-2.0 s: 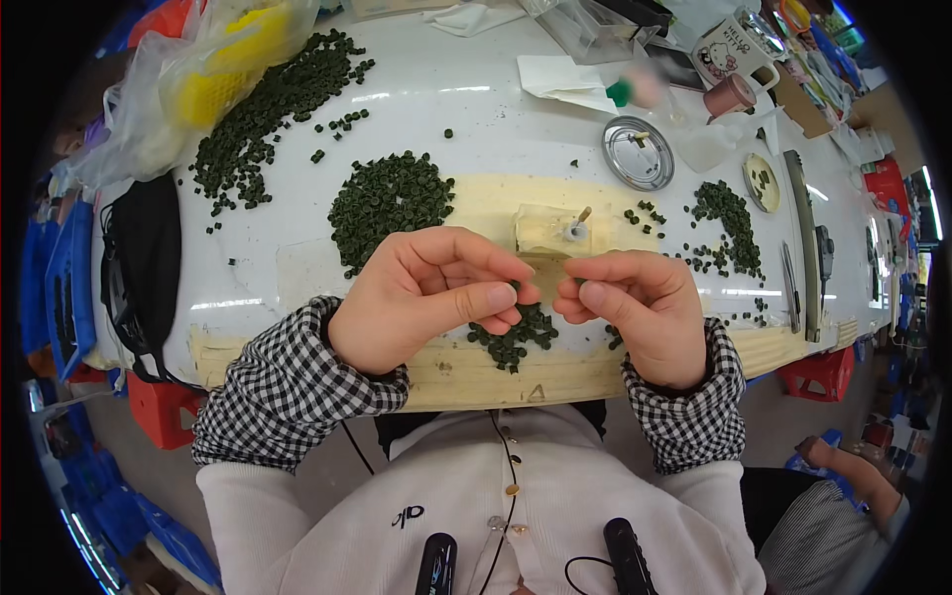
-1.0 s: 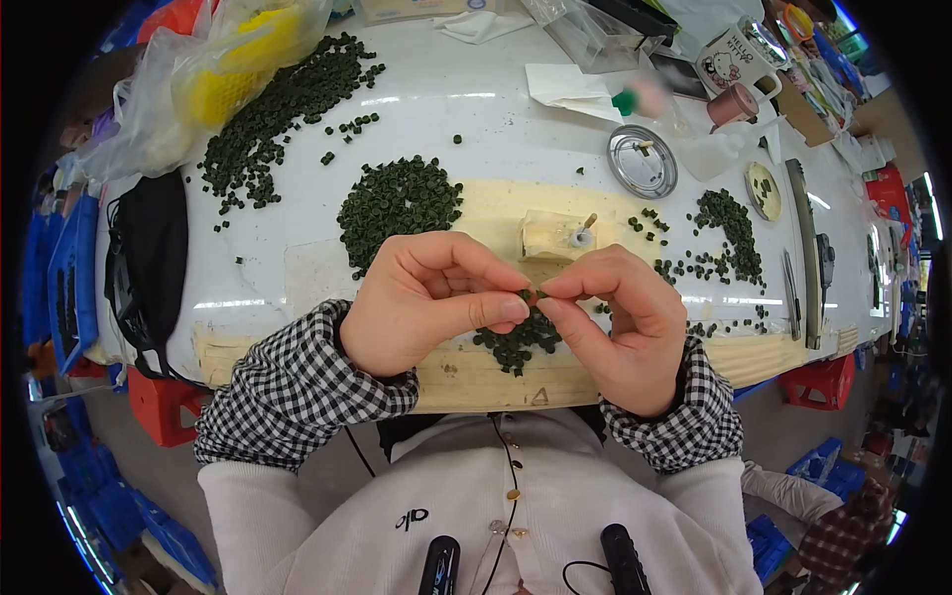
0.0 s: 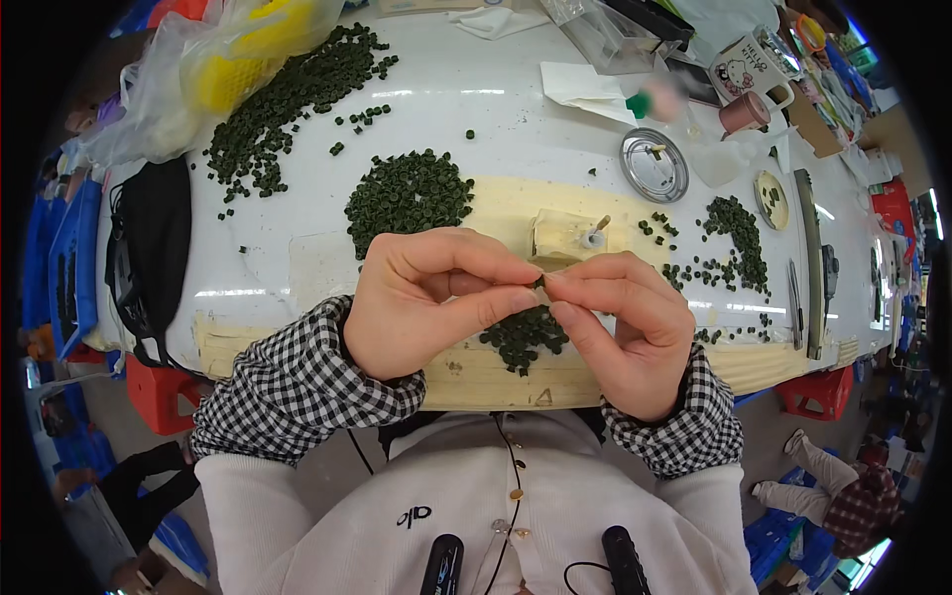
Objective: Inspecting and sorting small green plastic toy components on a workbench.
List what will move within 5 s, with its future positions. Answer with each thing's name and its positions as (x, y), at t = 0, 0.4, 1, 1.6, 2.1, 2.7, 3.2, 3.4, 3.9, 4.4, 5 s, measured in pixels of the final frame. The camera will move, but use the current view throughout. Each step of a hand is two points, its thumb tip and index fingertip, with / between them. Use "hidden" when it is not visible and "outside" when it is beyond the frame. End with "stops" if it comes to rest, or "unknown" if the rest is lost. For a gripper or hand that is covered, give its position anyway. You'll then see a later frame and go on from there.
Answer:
needle applicator with wooden handle: (601, 225) (601, 225) (601, 225) (601, 225) (601, 225) (601, 225) (601, 222) (643, 222) (578, 288) (612, 240) (593, 227)
left hand: (514, 303)/(525, 279) (506, 290)/(515, 224) (500, 290)/(511, 226) (504, 291)/(513, 269) (507, 293)/(519, 273) (505, 292)/(518, 270) (506, 292)/(516, 273) (505, 298)/(518, 277) (508, 309)/(525, 290) (507, 308)/(525, 286) (511, 297)/(525, 274)
right hand: (561, 311)/(551, 281) (557, 311)/(545, 282) (554, 314)/(541, 271) (554, 319)/(537, 270) (555, 317)/(538, 277) (559, 317)/(549, 272) (609, 235)/(616, 220) (664, 224)/(674, 217) (600, 277)/(590, 261) (651, 226)/(653, 222) (587, 320)/(573, 273)

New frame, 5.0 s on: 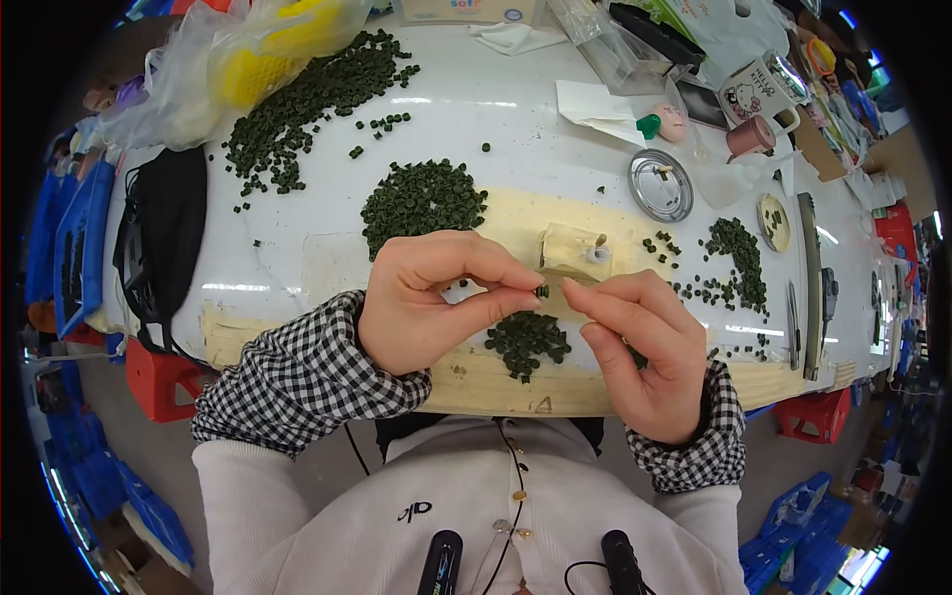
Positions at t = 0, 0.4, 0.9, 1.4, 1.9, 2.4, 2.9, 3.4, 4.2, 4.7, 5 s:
small green plastic wheel piece: (541, 292) (540, 290) (540, 285) (540, 286) (528, 306) hidden hidden hidden hidden hidden hidden
small green plastic cap piece: hidden hidden hidden hidden hidden hidden (651, 286) (560, 303) (547, 296) hidden hidden
left hand: (518, 305)/(533, 284) (516, 302)/(529, 283) (516, 298)/(530, 277) (510, 299)/(527, 280) (509, 304)/(530, 294) (453, 283)/(454, 273) (513, 304)/(514, 288) (519, 305)/(524, 275) (516, 320)/(528, 292) (512, 313)/(529, 298) (503, 302)/(530, 289)
right hand: (590, 330)/(578, 284) (568, 334)/(551, 287) (567, 331)/(550, 282) (567, 331)/(551, 282) (642, 302)/(652, 296) (649, 297)/(659, 295) (667, 302)/(674, 290) (570, 317)/(559, 291) (558, 310)/(553, 290) (554, 308)/(553, 292) (552, 307)/(545, 290)

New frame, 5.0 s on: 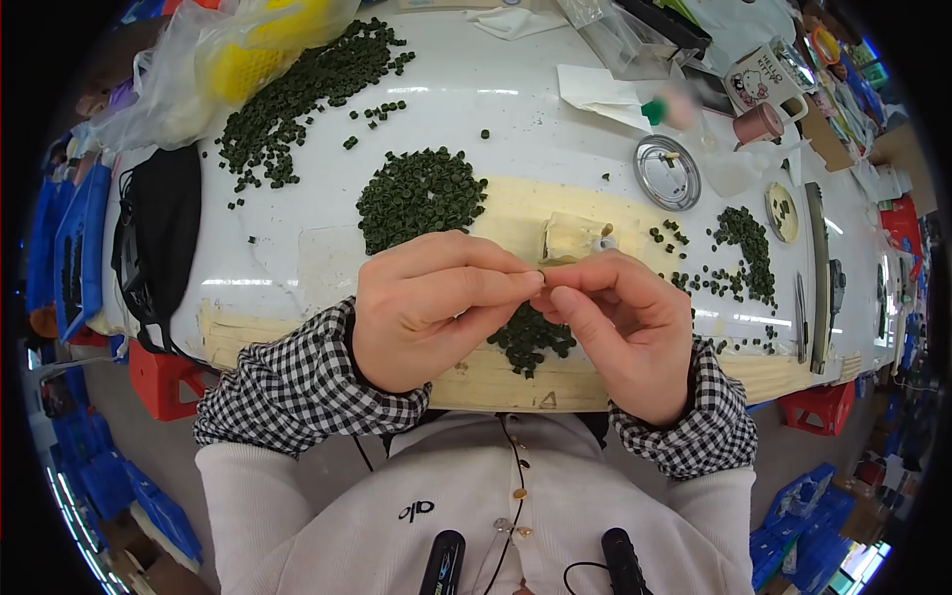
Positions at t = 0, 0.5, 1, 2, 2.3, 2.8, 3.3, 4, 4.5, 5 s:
needle applicator with wooden handle: (607, 232) (607, 232) (607, 232) (607, 232) (607, 232) (605, 231) (592, 289) (608, 276) (613, 231) (613, 231)
small green plastic wheel piece: (540, 281) (531, 261) (533, 260) (533, 265) (535, 258) (533, 261) (547, 295) (547, 296) (544, 282) (537, 269)
left hand: (505, 296)/(533, 283) (510, 279)/(519, 249) (503, 278)/(523, 253) (498, 278)/(520, 262) (504, 274)/(520, 253) (504, 276)/(517, 254) (515, 304)/(534, 288) (517, 305)/(536, 289) (514, 296)/(531, 277) (509, 287)/(526, 267)
right hand: (557, 301)/(549, 282) (564, 308)/(541, 261) (569, 311)/(541, 261) (568, 316)/(540, 265) (574, 312)/(554, 254) (615, 244)/(624, 226) (613, 277)/(612, 265) (634, 262)/(633, 248) (640, 237)/(645, 217) (567, 320)/(549, 267)

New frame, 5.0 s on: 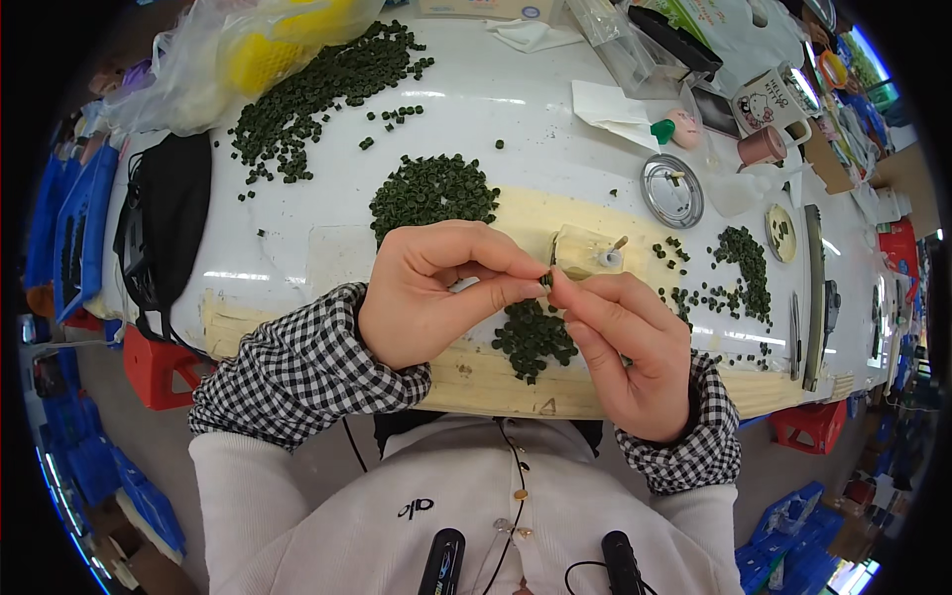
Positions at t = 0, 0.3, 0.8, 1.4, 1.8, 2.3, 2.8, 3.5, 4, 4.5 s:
small green plastic cap piece: hidden hidden hidden hidden (606, 333) (606, 316) (585, 305) (559, 309) hidden hidden
left hand: (518, 294)/(536, 275) (519, 294)/(536, 276) (521, 299)/(534, 280) (484, 256)/(486, 244) (467, 261)/(468, 249) (523, 282)/(530, 272) (527, 299)/(537, 281) (531, 311)/(542, 299) (533, 301)/(540, 291) (517, 298)/(536, 274)
right hand: (572, 328)/(559, 276) (570, 328)/(556, 277) (621, 305)/(629, 265) (624, 339)/(632, 328) (614, 340)/(616, 326) (614, 327)/(596, 301) (588, 316)/(576, 292) (566, 322)/(563, 286) (563, 325)/(562, 288) (564, 324)/(553, 279)

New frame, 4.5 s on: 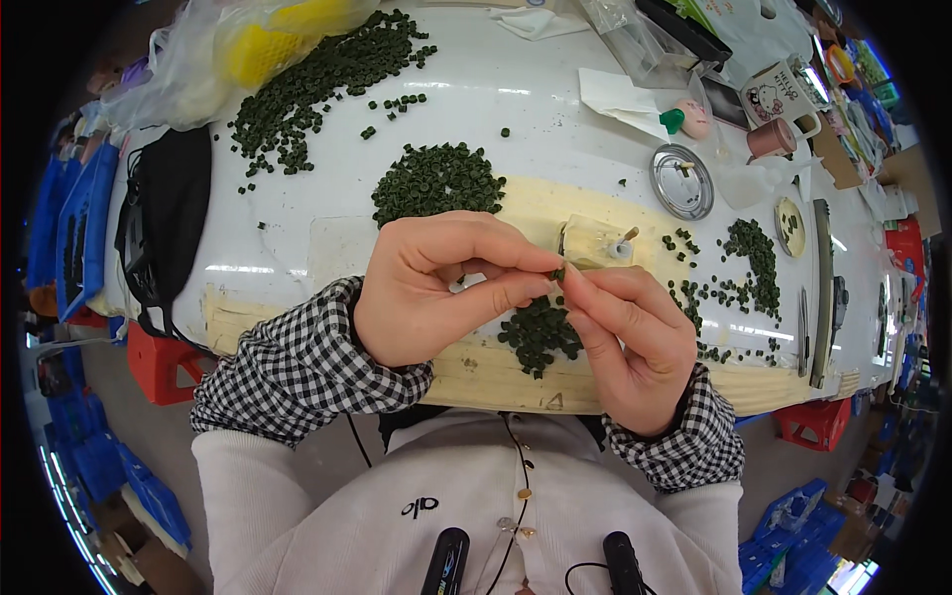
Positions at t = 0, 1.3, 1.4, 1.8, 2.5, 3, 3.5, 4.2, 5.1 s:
needle applicator with wooden handle: (629, 237) (629, 237) (629, 237) (629, 237) (629, 237) (649, 278) (600, 291) (636, 243) (633, 237)
left hand: (525, 291)/(544, 266) (517, 289)/(534, 273) (517, 289)/(534, 273) (520, 289)/(536, 273) (520, 286)/(535, 265) (523, 297)/(537, 277) (526, 307)/(541, 287) (524, 300)/(542, 283) (523, 287)/(541, 274)
right hand: (572, 317)/(562, 271) (572, 322)/(562, 282) (572, 322)/(562, 282) (572, 317)/(563, 277) (650, 244)/(661, 216) (657, 274)/(674, 258) (614, 291)/(609, 271) (653, 239)/(663, 233) (586, 325)/(563, 277)

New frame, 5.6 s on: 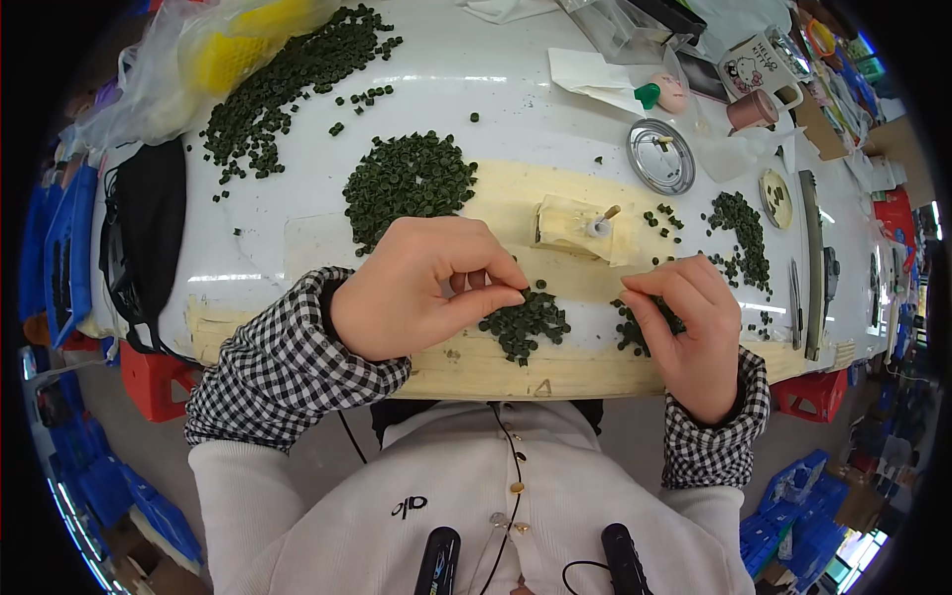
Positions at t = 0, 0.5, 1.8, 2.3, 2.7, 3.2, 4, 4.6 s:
small green plastic wheel piece: hidden hidden (516, 257) (520, 272) (528, 281) (522, 271) (529, 277) (524, 256)
small green plastic cap piece: hidden hidden (558, 276) (554, 271) (562, 272) (562, 256) (540, 270) hidden
left hand: (501, 300)/(513, 285) (448, 231)/(444, 219) (498, 265)/(519, 243) (498, 290)/(512, 255) (497, 293)/(517, 272) (504, 278)/(516, 256) (504, 301)/(510, 272) (493, 274)/(510, 246)
right hand: (639, 297)/(643, 285) (625, 305)/(631, 291) (567, 297)/(545, 260) (561, 286)/(547, 261) (564, 287)/(563, 264) (572, 268)/(571, 241) (553, 285)/(549, 267) (549, 295)/(533, 257)

